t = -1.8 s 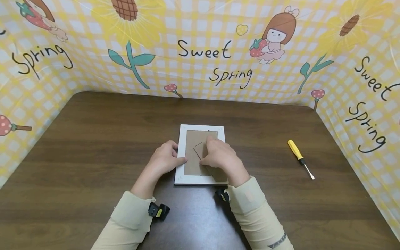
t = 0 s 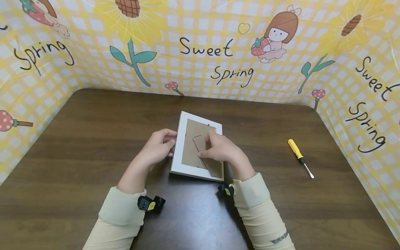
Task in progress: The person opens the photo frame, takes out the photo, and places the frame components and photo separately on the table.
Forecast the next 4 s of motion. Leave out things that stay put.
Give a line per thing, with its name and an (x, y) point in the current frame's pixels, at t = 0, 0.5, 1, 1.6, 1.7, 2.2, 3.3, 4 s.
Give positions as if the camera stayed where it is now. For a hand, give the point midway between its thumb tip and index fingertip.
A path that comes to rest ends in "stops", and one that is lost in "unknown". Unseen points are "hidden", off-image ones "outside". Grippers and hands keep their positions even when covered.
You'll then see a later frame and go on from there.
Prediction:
cream picture frame: (198, 147) (195, 144) (194, 143) (196, 142) (197, 142) (202, 142) (211, 141) (214, 136)
brown cardboard backing with stand: (199, 145) (197, 144) (198, 142) (199, 142) (201, 142) (208, 145) hidden hidden
left hand: (170, 137) (171, 132) (173, 129) (179, 127) (181, 128) (190, 131) (199, 173) (204, 171)
right hand: (195, 148) (195, 146) (195, 145) (195, 141) (195, 139) (198, 135) (207, 132) (212, 129)

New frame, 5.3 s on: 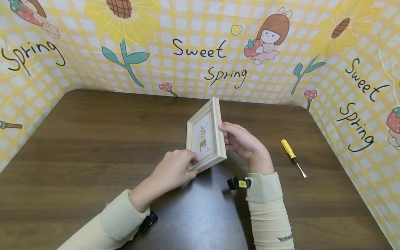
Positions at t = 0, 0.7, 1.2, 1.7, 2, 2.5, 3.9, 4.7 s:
cream picture frame: (206, 135) (206, 136) (205, 139) (202, 141) stops
photo of potted plant: (204, 135) (206, 136) (204, 139) (203, 141) (202, 142) stops
left hand: (190, 167) (189, 166) (186, 166) (183, 168) (183, 168) (184, 168) (171, 139) (172, 138)
right hand: (210, 128) (210, 130) (212, 133) (212, 136) (211, 139) (213, 140) stops

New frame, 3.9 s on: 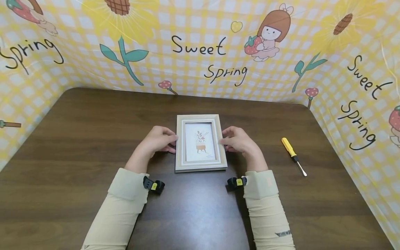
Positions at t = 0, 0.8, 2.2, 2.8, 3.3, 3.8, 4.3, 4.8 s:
cream picture frame: (200, 143) (201, 143) (206, 138) (214, 136) (224, 134) (234, 133) (245, 134) (252, 135)
left hand: (171, 137) (172, 136) (176, 131) (185, 129) (194, 128) (205, 129) (217, 131) (224, 131)
right hand: (214, 137) (215, 137) (220, 133) (228, 132) (237, 129) (247, 128) (257, 130) (264, 133)

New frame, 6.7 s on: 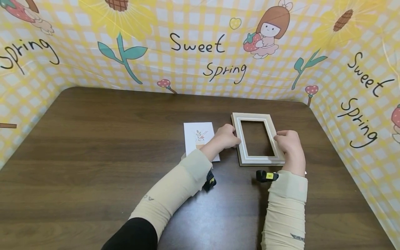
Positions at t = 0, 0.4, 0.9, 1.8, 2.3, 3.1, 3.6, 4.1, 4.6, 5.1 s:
clear plastic sheet: hidden hidden hidden hidden hidden (200, 143) (194, 142) (186, 140) (178, 134) (163, 131)
left hand: (230, 140) (221, 125) (186, 122) (179, 145) (178, 146) (179, 146) (175, 142) (170, 136) (159, 131) (143, 129)
right hand: (269, 134) (269, 128) (246, 120) (206, 138) stops

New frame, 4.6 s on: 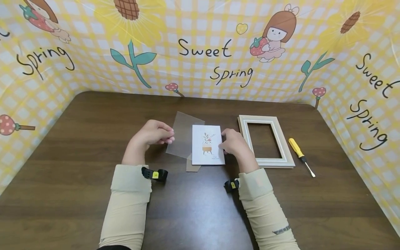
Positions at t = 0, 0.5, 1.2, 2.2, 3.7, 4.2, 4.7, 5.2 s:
photo of potted plant: (208, 144) (208, 144) (208, 144) (208, 144) (207, 145) (204, 141) (201, 140) (201, 140)
clear plastic sheet: (186, 136) (171, 133) (168, 138) (171, 141) (172, 131) stops
left hand: (167, 133) (152, 131) (150, 136) (160, 134) (187, 147) (184, 144) (182, 141) (180, 138)

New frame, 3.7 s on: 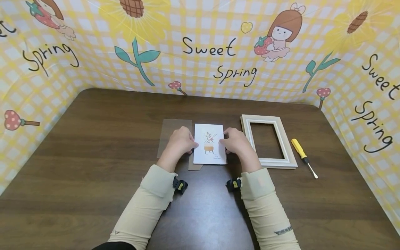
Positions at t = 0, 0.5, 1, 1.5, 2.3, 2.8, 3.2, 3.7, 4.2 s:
photo of potted plant: (209, 144) (207, 140) (204, 139) (203, 139) (196, 132) (184, 128) (171, 127) (147, 123) hidden
left hand: (189, 146) (187, 142) (185, 140) (183, 137) (175, 132) (163, 128) (151, 127) (129, 125) unknown

